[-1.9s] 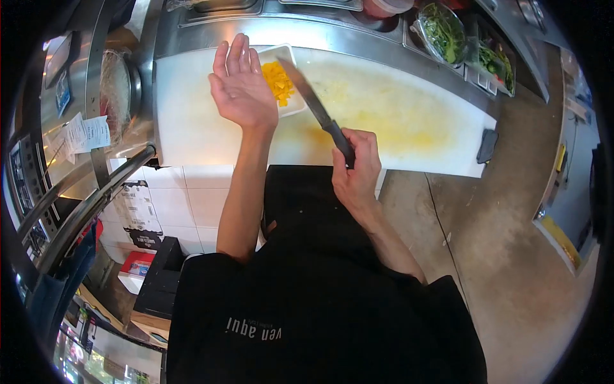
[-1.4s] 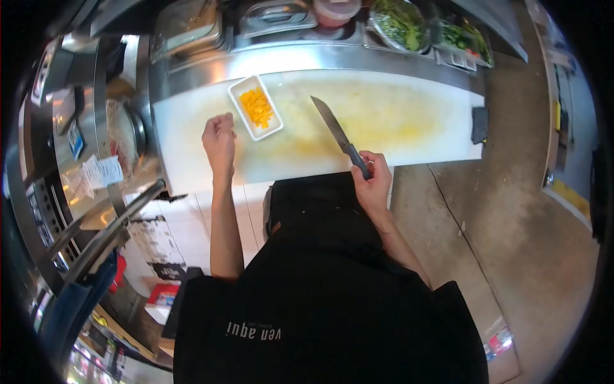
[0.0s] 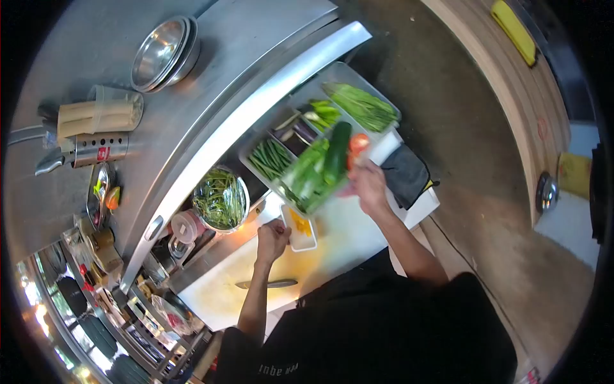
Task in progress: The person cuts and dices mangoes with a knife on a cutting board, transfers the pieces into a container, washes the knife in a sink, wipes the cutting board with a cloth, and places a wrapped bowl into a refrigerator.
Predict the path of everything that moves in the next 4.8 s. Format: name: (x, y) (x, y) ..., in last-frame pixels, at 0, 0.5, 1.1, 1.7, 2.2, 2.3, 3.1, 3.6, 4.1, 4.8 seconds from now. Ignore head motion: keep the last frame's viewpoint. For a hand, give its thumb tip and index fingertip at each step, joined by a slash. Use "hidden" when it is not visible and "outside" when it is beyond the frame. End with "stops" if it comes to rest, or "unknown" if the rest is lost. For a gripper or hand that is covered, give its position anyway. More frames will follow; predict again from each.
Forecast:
black-handled kitchen knife: (267, 284) (267, 284) (267, 284) (267, 284) (267, 284) (267, 284) (227, 351) (201, 374) (199, 382) outside
small white container of diced mango: (299, 227) (276, 172) (292, 149) (292, 149) (292, 149) (292, 149) hidden hidden hidden hidden
clear plastic tray of vegetables: (321, 139) (380, 189) (375, 194) (290, 140) (260, 175) (260, 175) hidden hidden hidden hidden
left hand: (287, 227)/(286, 232) (268, 181)/(266, 188) (270, 152)/(267, 167) (253, 349)/(270, 354) (239, 345)/(249, 348) (231, 352)/(240, 352) outside outside outside outside
right hand: (353, 167)/(351, 167) (406, 233)/(405, 232) (397, 234)/(397, 234) (309, 150)/(307, 152) (290, 275)/(290, 273) (285, 279)/(286, 275) (237, 348)/(232, 347) (200, 371)/(198, 372) (202, 381)/(200, 380) outside

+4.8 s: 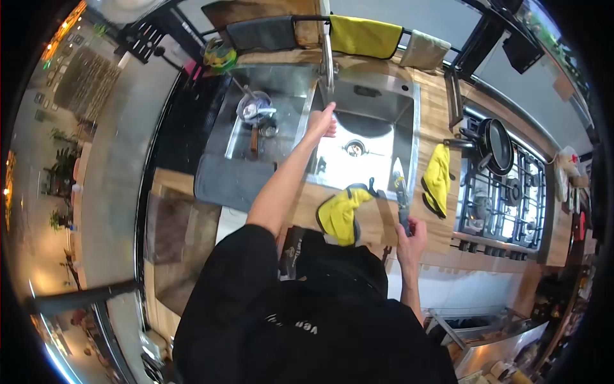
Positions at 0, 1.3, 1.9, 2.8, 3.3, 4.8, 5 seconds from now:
black-handled kitchen knife: (402, 197) (345, 135) (327, 129) (334, 113) (352, 148) (406, 191) (424, 247)
left hand: (333, 102)/(334, 121) (328, 92)/(336, 106) (339, 115)/(340, 116) (334, 104)/(337, 117) (342, 108)/(344, 110) (349, 129)/(360, 121) (330, 188)/(344, 181)
right hand: (398, 226)/(407, 220) (335, 148)/(347, 149) (322, 133)/(331, 136) (330, 126)/(324, 127) (347, 163)/(345, 168) (389, 198)/(395, 197) (417, 274)/(425, 265)

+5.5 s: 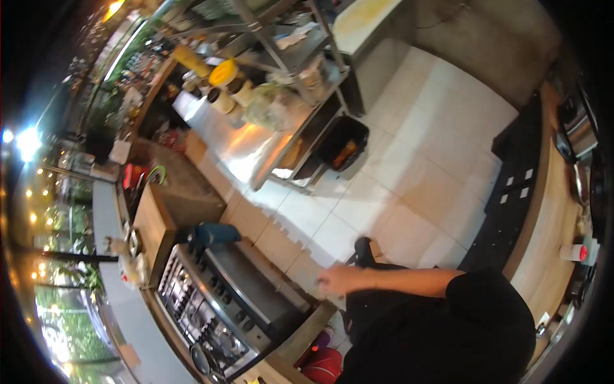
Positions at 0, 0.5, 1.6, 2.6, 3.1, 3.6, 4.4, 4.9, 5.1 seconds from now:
dark gray and yellow cloth: hidden outside outside outside (354, 4) (341, 31) (353, 1) (349, 3) (328, 25)
left hand: (301, 363)/(290, 363) (337, 137)/(331, 134) outside (400, 20)/(393, 21) (461, 60)/(461, 63) (477, 67)/(477, 69) (453, 59)/(455, 63) (469, 62)/(470, 64) (476, 63)/(476, 65)
right hand: (322, 288)/(323, 281) (488, 190)/(490, 200) outside outside (357, 7)/(349, 5) (351, 31)/(343, 33) (358, 4)/(355, 5) (354, 6)/(348, 3) (333, 28)/(326, 26)

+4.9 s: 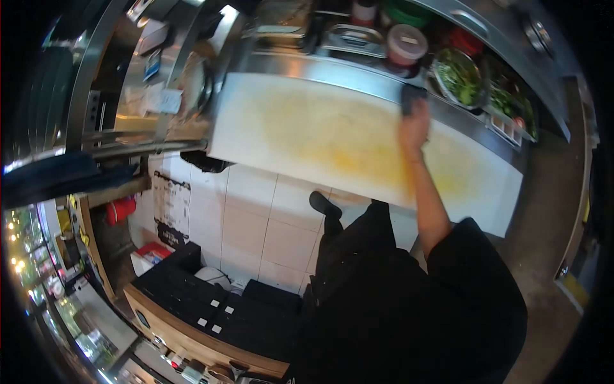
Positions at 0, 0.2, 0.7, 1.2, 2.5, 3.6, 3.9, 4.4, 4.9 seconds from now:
dark gray and yellow cloth: (413, 100) (276, 87) (364, 125) (492, 209) (497, 201) (219, 86) (224, 217) (403, 92) (514, 179)
left hand: (298, 307)/(300, 305) (306, 313)/(309, 311) (289, 308)/(291, 307) (293, 271)/(294, 270) (281, 278)/(283, 276) (328, 330)/(329, 328) (316, 320)/(316, 318) (278, 288)/(278, 286) (336, 232)/(330, 230)
right hand: (408, 113)/(415, 99) (275, 98)/(276, 81) (365, 135)/(366, 130) (489, 217)/(496, 208) (493, 205)/(502, 197) (222, 95)/(218, 87) (229, 218)/(217, 213) (401, 100)/(401, 88) (508, 193)/(517, 181)

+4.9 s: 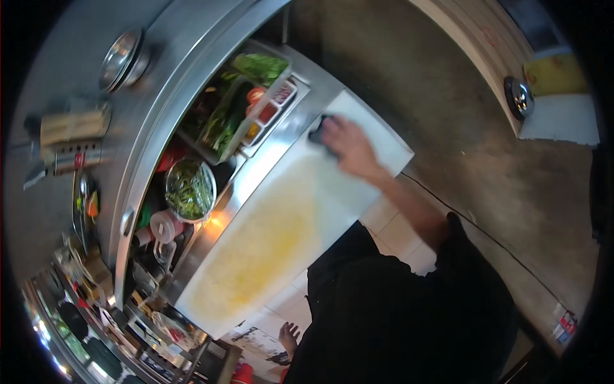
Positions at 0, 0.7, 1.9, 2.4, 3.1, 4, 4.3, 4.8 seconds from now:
dark gray and yellow cloth: (325, 133) (370, 120) (311, 151) (311, 151) hidden hidden hidden hidden
stainless steel prep station lid: (158, 139) (158, 139) (164, 223) (179, 135) (179, 135) hidden hidden hidden
plastic bag of green beans: hidden hidden hidden hidden (178, 347) (162, 338) (164, 331) (152, 328)
left hand: (285, 324)/(287, 321) (290, 316)/(292, 315) (366, 315)/(368, 310) (312, 356)/(313, 354) (271, 367)/(273, 365) (172, 342)/(174, 340) (166, 337)/(167, 336) (146, 328)/(146, 326)
right hand: (338, 155)/(326, 135) (375, 134)/(372, 111) (194, 269)/(197, 257) (202, 289)/(201, 285) (179, 312)/(184, 311) (252, 362)/(259, 355) (215, 361)/(215, 355) (181, 331)/(180, 324)

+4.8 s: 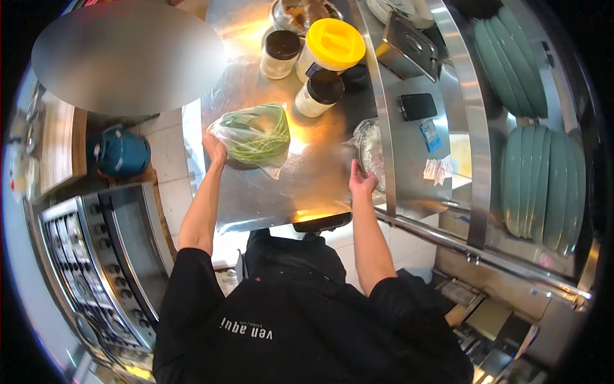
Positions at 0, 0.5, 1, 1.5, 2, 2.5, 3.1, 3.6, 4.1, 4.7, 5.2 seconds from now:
plastic bag of green beans: (251, 137) (233, 130) (233, 130) (233, 130) (233, 130) (233, 130) (233, 130) (233, 130) (233, 130) hidden hidden
plastic-wrapped metal bowl of rice: (370, 156) (344, 155) (314, 169) (312, 167) (314, 167) (315, 169) (314, 212) (341, 266) (438, 285) (484, 282) (489, 275)
stainless steel refrigerator door: hidden hidden hidden hidden hidden hidden hidden hidden (497, 238) (504, 200) (512, 225)
left hand: (220, 127)/(219, 127) (234, 176)/(261, 141) (273, 177)/(262, 168) (247, 191)/(241, 184) (270, 167)/(276, 167) (297, 133)/(283, 143) (288, 186)/(287, 189) (322, 268)/(319, 268) (401, 233)/(397, 236) (459, 171)/(463, 169) (469, 207)/(471, 208)
right hand: (370, 169)/(361, 162) (327, 189)/(328, 181) (347, 208)/(344, 207) (331, 235)/(332, 234) (344, 199)/(342, 203) (331, 208)/(330, 206) (337, 250)/(334, 240) (372, 296)/(365, 283) (435, 321)/(438, 303) (479, 292)/(477, 290) (489, 287)/(485, 283)

